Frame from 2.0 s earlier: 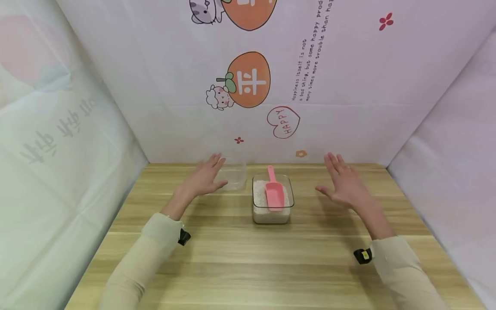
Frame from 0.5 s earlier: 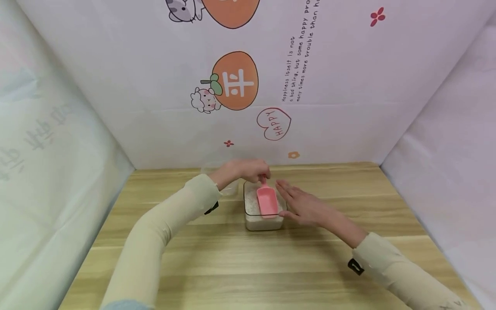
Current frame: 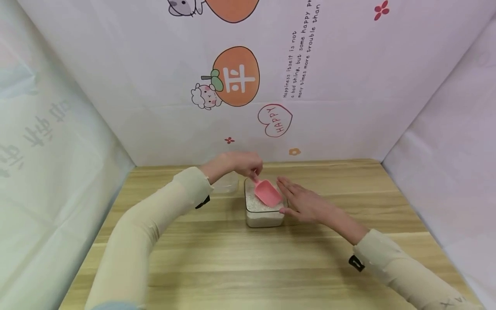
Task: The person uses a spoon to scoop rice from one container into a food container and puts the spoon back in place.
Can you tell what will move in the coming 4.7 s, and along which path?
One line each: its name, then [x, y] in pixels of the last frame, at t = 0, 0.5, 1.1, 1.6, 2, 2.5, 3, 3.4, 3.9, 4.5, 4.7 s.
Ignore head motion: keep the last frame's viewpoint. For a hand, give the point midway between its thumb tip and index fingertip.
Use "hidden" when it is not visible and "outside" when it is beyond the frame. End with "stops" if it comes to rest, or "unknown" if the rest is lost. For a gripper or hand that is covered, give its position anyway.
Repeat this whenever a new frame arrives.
pink plastic scoop: [265, 190] [257, 184] [252, 182] [254, 185] [254, 190] [254, 194] [254, 195] [254, 195] [254, 195] [251, 191] [249, 188]
left hand: [260, 181] [249, 175] [248, 172] [252, 177] [252, 179] [250, 192] [246, 194] [242, 196] [241, 199] [237, 196] [235, 195]

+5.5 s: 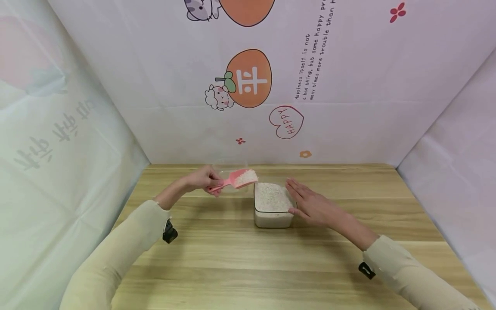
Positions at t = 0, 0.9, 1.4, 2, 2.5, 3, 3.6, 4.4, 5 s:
pink plastic scoop: [239, 179] [217, 174] [215, 174] [216, 174] [215, 174] [217, 173] [217, 173] [221, 171] [246, 173]
left hand: [227, 188] [209, 183] [208, 182] [209, 182] [209, 181] [210, 179] [209, 175] [213, 176] [235, 177]

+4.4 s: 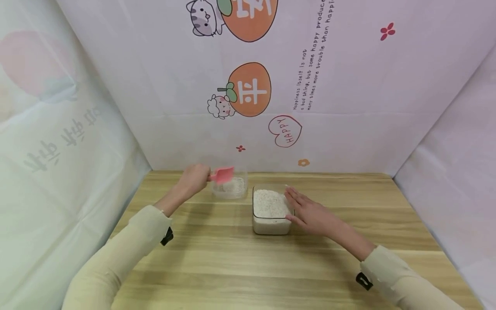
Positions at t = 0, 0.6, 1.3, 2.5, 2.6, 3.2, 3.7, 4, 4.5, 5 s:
pink plastic scoop: [222, 176] [246, 178] [263, 184] [265, 202] [265, 202] [266, 201] [263, 197] [261, 193] [256, 189] [248, 185]
left hand: [213, 181] [234, 182] [253, 186] [262, 199] [262, 200] [256, 201] [253, 200] [250, 198] [245, 196] [237, 192]

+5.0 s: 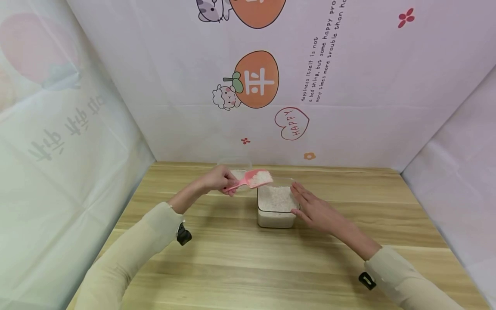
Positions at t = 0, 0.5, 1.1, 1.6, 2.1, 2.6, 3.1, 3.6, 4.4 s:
pink plastic scoop: [253, 179] [243, 177] [231, 173] [222, 172] stops
left hand: [242, 187] [232, 185] [222, 182] [215, 180] [215, 180] [216, 179] [218, 178] stops

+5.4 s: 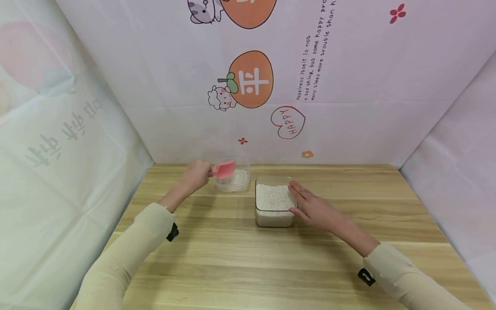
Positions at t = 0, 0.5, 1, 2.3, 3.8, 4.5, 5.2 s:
pink plastic scoop: [223, 170] [225, 168] [236, 170] [264, 180] [271, 195] [271, 197] [266, 194]
left hand: [215, 176] [216, 174] [224, 173] [255, 176] [270, 186] [260, 193] [252, 195]

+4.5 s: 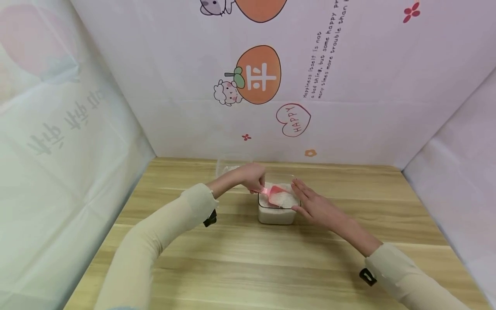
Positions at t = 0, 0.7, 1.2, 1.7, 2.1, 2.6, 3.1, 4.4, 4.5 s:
pink plastic scoop: [275, 195] [271, 191] [266, 186] [260, 181] [253, 176] [239, 170] [227, 167] [217, 164] [217, 164]
left hand: [264, 190] [257, 193] [252, 190] [246, 186] [239, 183] [227, 178] [217, 176] [211, 173] [211, 173]

